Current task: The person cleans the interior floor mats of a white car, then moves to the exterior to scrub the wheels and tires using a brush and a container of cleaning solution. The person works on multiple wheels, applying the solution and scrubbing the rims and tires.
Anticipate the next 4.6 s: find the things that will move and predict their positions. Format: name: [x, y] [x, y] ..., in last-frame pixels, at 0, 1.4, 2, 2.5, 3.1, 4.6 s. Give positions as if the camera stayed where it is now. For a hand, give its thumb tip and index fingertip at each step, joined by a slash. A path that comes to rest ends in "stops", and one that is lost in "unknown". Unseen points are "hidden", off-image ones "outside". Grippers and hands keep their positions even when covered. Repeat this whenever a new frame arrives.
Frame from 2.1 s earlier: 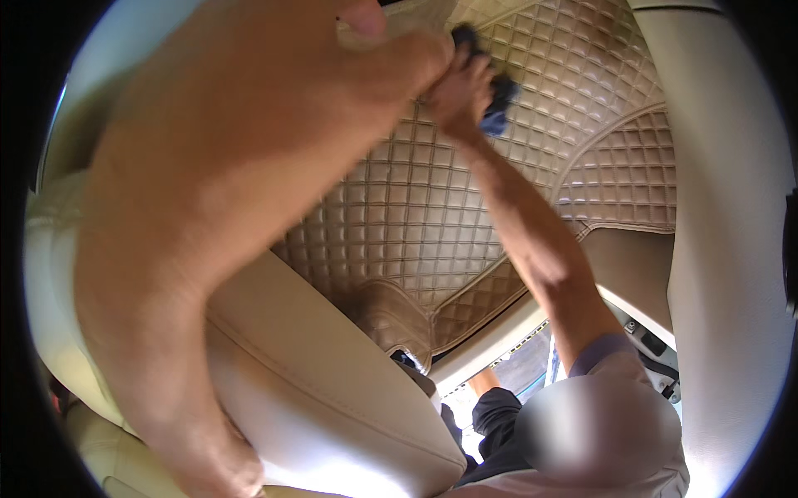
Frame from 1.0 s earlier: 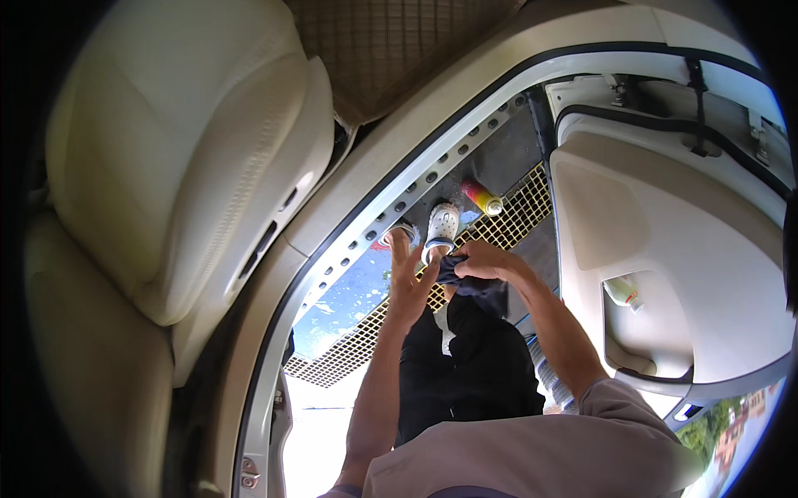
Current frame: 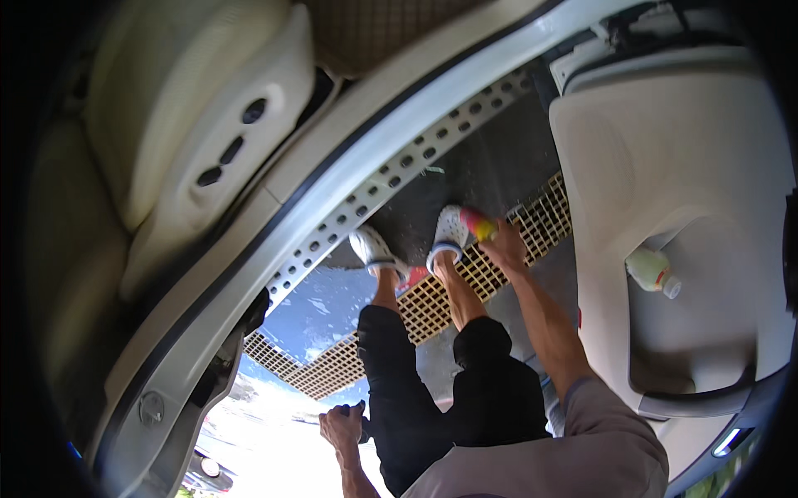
dark blue cloth: [355, 423] hidden outside outside outside [580, 476]
yellow and red spray can: [480, 225] outside outside outside outside [612, 464]
white car's front passenger door: [673, 237] [673, 237] [673, 237] [673, 237] [486, 465] hidden
left hand: [354, 405]/[349, 411] outside outside outside outside [590, 471]/[619, 452]
right hand: [483, 247]/[501, 224] [516, 489]/[532, 465] outside outside outside [609, 489]/[635, 463]

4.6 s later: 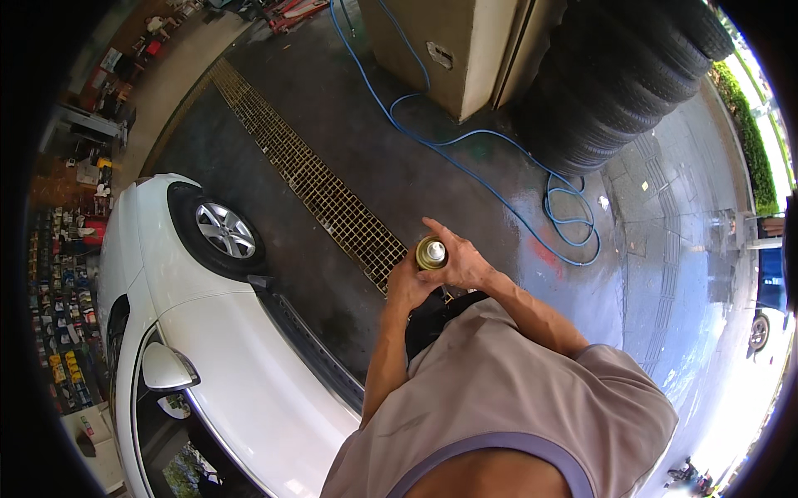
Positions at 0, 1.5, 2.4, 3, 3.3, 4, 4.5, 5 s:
dark blue cloth: [428, 303] [193, 179] [112, 182] [106, 249] [115, 271] [119, 316] [118, 330] [116, 343]
yellow and red spray can: [431, 254] [249, 71] [147, 108] [124, 180] [108, 223] [104, 293] [105, 348] [107, 370]
left hand: [444, 276]/[427, 243] [187, 170]/[192, 179] [109, 190]/[111, 185] [103, 255]/[106, 253] [113, 279]/[117, 277] [118, 320]/[122, 320] [128, 324]/[130, 325] [118, 351]/[120, 349]
right hand: [424, 280]/[429, 221] [249, 68]/[266, 55] [146, 111]/[153, 102] [123, 181]/[126, 175] [108, 226]/[108, 220] [104, 297]/[104, 292] [105, 348]/[104, 344] [107, 372]/[106, 368]

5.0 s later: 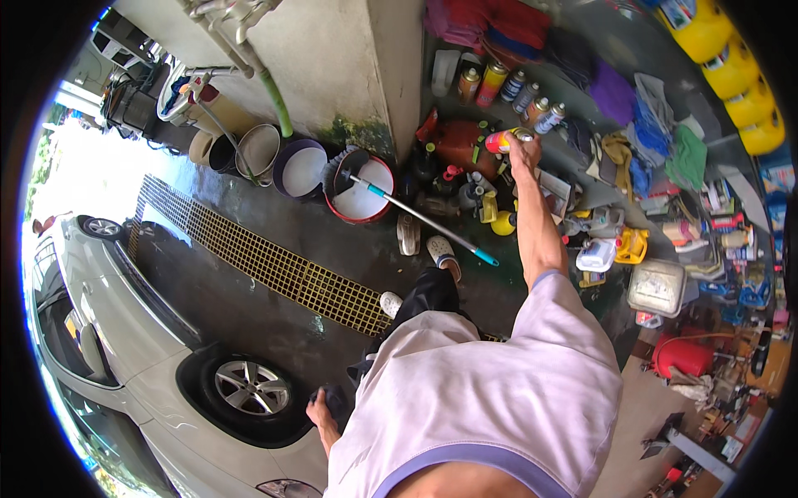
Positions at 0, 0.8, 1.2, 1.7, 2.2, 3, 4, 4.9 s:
dark blue cloth: [335, 403] [382, 422] [306, 303] [328, 159] [323, 174] [320, 182] [317, 178] [317, 170]
yellow and red spray can: [507, 141] [506, 103] [510, 93] stops
white tap handle: outside outside outside [148, 61] [250, 6] stops
left hand: [322, 387]/[322, 390] [357, 419]/[362, 420] [288, 300]/[291, 302] [333, 144]/[339, 153] [313, 142]/[321, 145] [334, 152]/[347, 157] [314, 163]/[326, 161] [311, 166]/[329, 165]
right hand: [507, 132]/[529, 133] [501, 94]/[524, 93] [249, 49]/outside outside [336, 124]/[348, 120] [300, 181]/[311, 165] [314, 180]/[321, 168] [303, 182]/[315, 175]

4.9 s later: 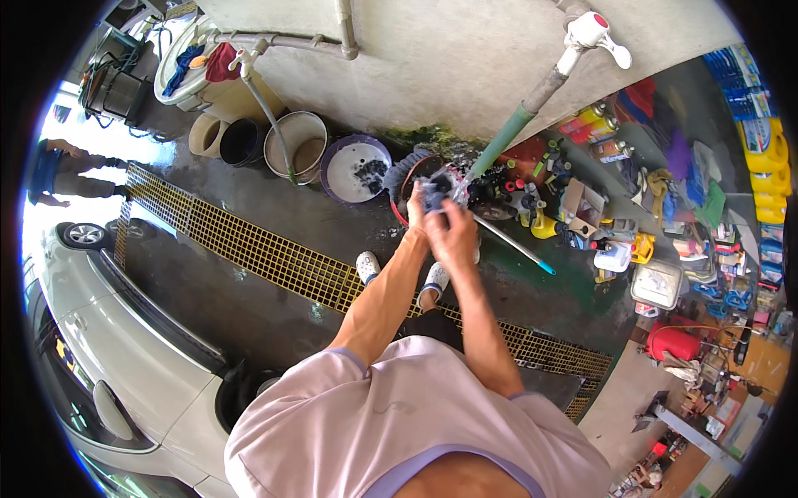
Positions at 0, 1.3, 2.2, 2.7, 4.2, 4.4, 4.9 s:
dark blue cloth: [436, 194] [437, 196] [460, 212] [451, 210] [532, 310] [553, 339] [577, 353]
left hand: [418, 184]/[441, 186] [428, 187]/[440, 189] [467, 224]/[461, 219] [434, 181]/[456, 184] [563, 298]/[559, 287] [574, 346]/[572, 337] [572, 373]/[582, 368]
right hand: [435, 213]/[443, 204] [436, 194]/[438, 192] [470, 191]/[455, 188] [422, 225]/[439, 203] [566, 283]/[569, 274] [576, 306]/[559, 297] [593, 308]/[577, 302]

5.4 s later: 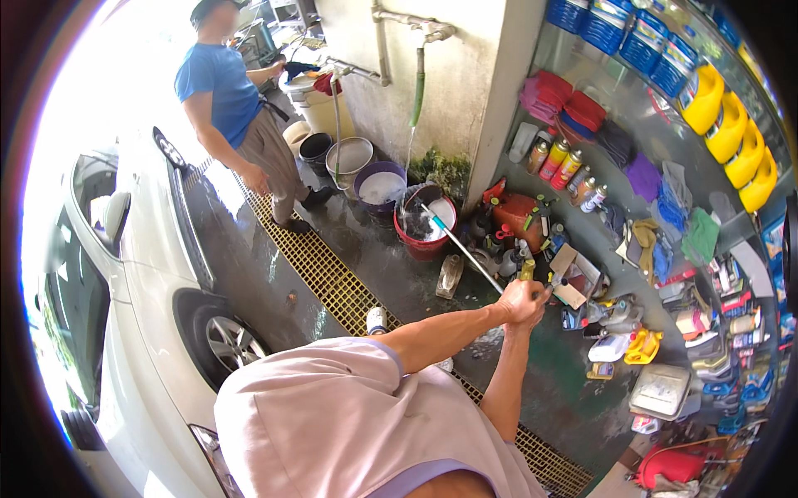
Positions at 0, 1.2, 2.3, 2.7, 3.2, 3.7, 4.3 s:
dark blue cloth: [529, 303] [472, 262] [501, 285] [493, 312] [498, 270] [510, 260] [522, 232]
left hand: [545, 295]/[537, 297] [437, 230]/[438, 223] [519, 278]/[522, 274] [510, 305]/[510, 299] [490, 258]/[496, 256] [489, 215]/[491, 225] [475, 184]/[482, 191]
right hand: [540, 291]/[527, 278] [519, 250]/[529, 241] [544, 281]/[533, 279] [537, 312]/[507, 293] [513, 280]/[525, 264] [560, 263]/[577, 253] [579, 229]/[586, 220]

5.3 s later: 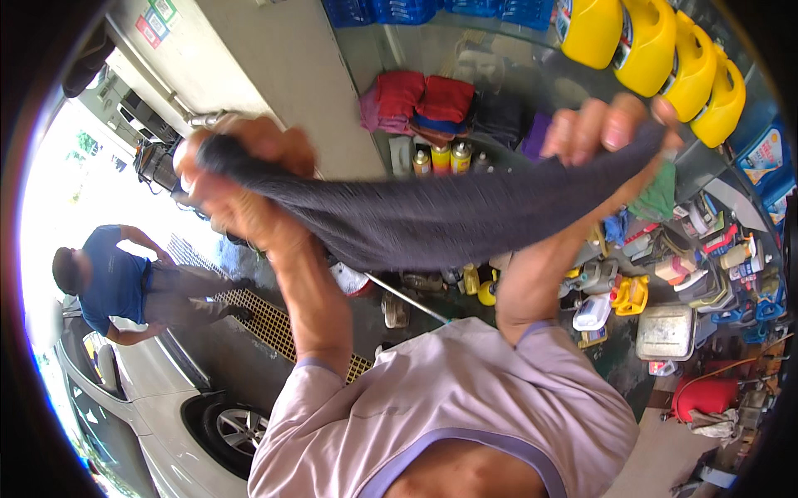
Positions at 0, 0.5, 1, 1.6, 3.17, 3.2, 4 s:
dark blue cloth: [430, 218] [512, 198] [448, 188] [388, 204] [453, 258] [452, 255] [468, 253]
left hand: [201, 194]/[232, 142] [508, 90]/[488, 64] [436, 133]/[422, 123] [305, 153]/[340, 141] [441, 254]/[450, 234] [440, 251]/[445, 231] [441, 223]/[441, 224]
right hand: [668, 144]/[643, 82] [521, 69]/[519, 39] [459, 212]/[460, 179] [438, 152]/[405, 150] [476, 253]/[478, 226] [478, 256]/[480, 230] [501, 223]/[497, 228]

